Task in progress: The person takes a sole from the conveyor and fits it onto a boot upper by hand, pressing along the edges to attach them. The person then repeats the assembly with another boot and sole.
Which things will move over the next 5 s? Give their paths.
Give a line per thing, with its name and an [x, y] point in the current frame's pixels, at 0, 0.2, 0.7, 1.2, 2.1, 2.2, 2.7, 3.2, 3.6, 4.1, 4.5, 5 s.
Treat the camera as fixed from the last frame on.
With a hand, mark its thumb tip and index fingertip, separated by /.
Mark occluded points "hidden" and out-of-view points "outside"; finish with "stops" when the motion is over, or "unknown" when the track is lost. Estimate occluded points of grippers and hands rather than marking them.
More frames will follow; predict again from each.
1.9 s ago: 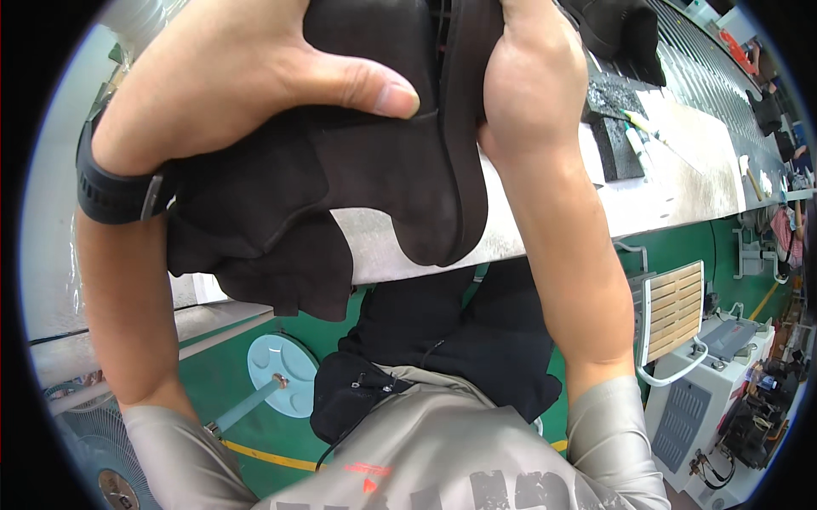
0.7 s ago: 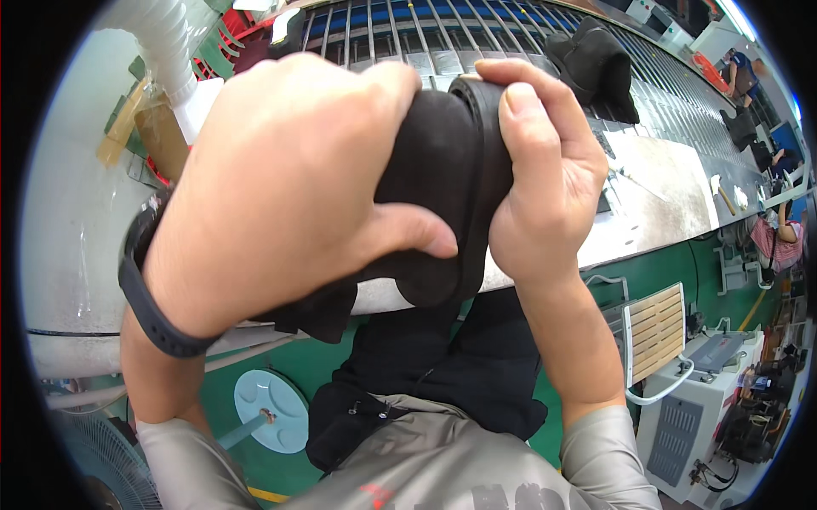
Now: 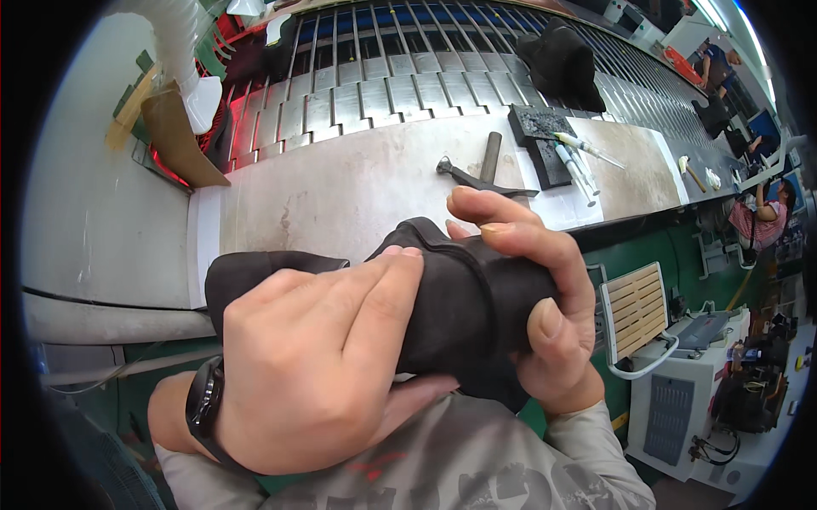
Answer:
black suede boot with sole: [440, 303] [412, 331] [361, 343] [343, 315] [331, 212] [332, 211] [335, 217] [335, 218] [334, 217] [337, 215] [342, 217] [335, 209]
left hand: [423, 378]/[416, 252] [403, 380]/[380, 290] [357, 381]/[356, 337] [353, 367]/[361, 323] [391, 294]/[326, 230] [393, 292]/[329, 230] [366, 287]/[343, 236] [367, 286]/[344, 239] [376, 281]/[339, 232] [383, 284]/[345, 233] [376, 288]/[347, 239] [379, 285]/[333, 215]
right hand: [532, 327]/[481, 227] [494, 361]/[463, 282] [449, 388]/[426, 360] [450, 390]/[428, 359] [404, 264]/[362, 227] [400, 255]/[361, 232] [397, 257]/[374, 245] [391, 258]/[362, 247] [385, 271]/[359, 257] [386, 271]/[366, 259] [396, 262]/[374, 238] [416, 229]/[386, 195]

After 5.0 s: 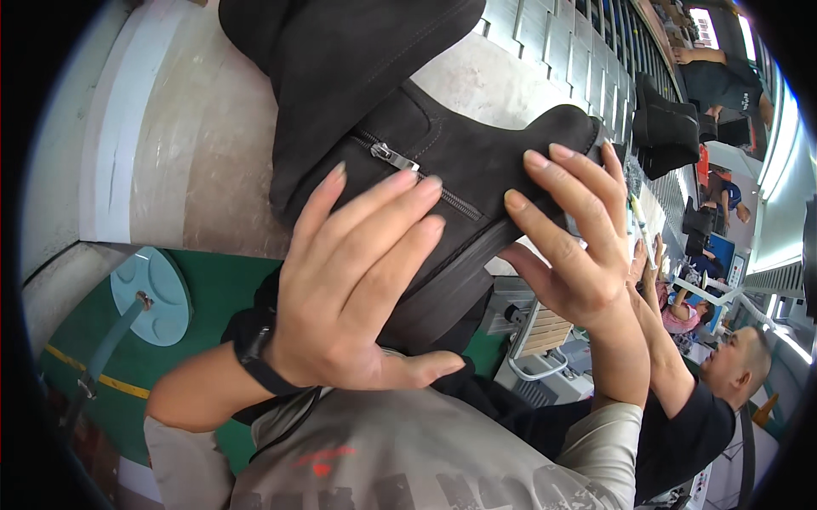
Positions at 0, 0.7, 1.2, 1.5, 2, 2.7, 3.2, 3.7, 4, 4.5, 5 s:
black suede boot with sole: [408, 153] [416, 155] [418, 157] [416, 152] [399, 134] [406, 168] [398, 162] [404, 148] [390, 155] [364, 184] [377, 210]
left hand: [460, 340]/[440, 199] [467, 273]/[507, 113] [464, 275]/[511, 116] [480, 270]/[506, 116] [489, 261]/[505, 124] [482, 274]/[503, 137] [488, 269]/[506, 137] [500, 251]/[509, 135] [513, 253]/[505, 127] [237, 221]/[208, 114] [501, 133]/[436, 124]
right hand: [506, 249]/[511, 193] [490, 233]/[487, 212] [493, 251]/[500, 237] [485, 231]/[518, 136] [513, 256]/[602, 121] [559, 218]/[506, 207] [522, 195]/[513, 211] [605, 95]/[553, 89] [575, 82]/[532, 92] [545, 149]/[499, 188] [567, 158]/[516, 131]

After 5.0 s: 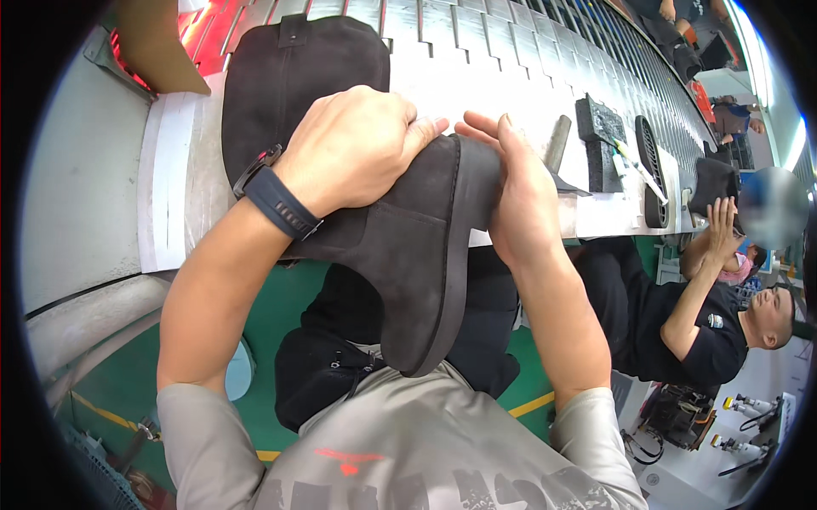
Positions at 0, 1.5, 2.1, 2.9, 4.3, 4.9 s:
black suede boot with sole: [370, 210] [551, 115] [578, 250] [437, 347] [458, 274] [492, 261]
left hand: [439, 120]/[394, 133] [495, 197]/outside [519, 341]/[607, 220] [468, 459]/[482, 451] [438, 222]/[432, 80] [424, 125]/[457, 130]
right hand: [508, 119]/[469, 118] [710, 162]/[627, 27] [676, 258]/[637, 181] [541, 376]/[551, 355] [410, 297]/[411, 267] [433, 323]/[425, 290]

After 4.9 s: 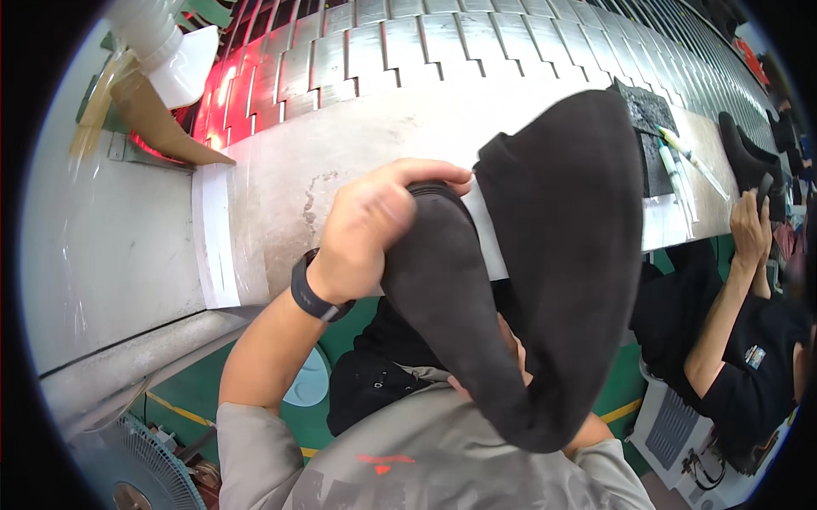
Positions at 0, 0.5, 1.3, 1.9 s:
black suede boot with sole: [517, 293] [530, 299] [537, 295] [537, 217]
left hand: [391, 178]/[453, 162] [417, 154]/[465, 153] [397, 136]/[462, 175] [351, 229]/[349, 221]
right hand: [471, 350]/[467, 316] [479, 351]/[475, 314] [517, 352]/[521, 288] [683, 198]/[644, 191]

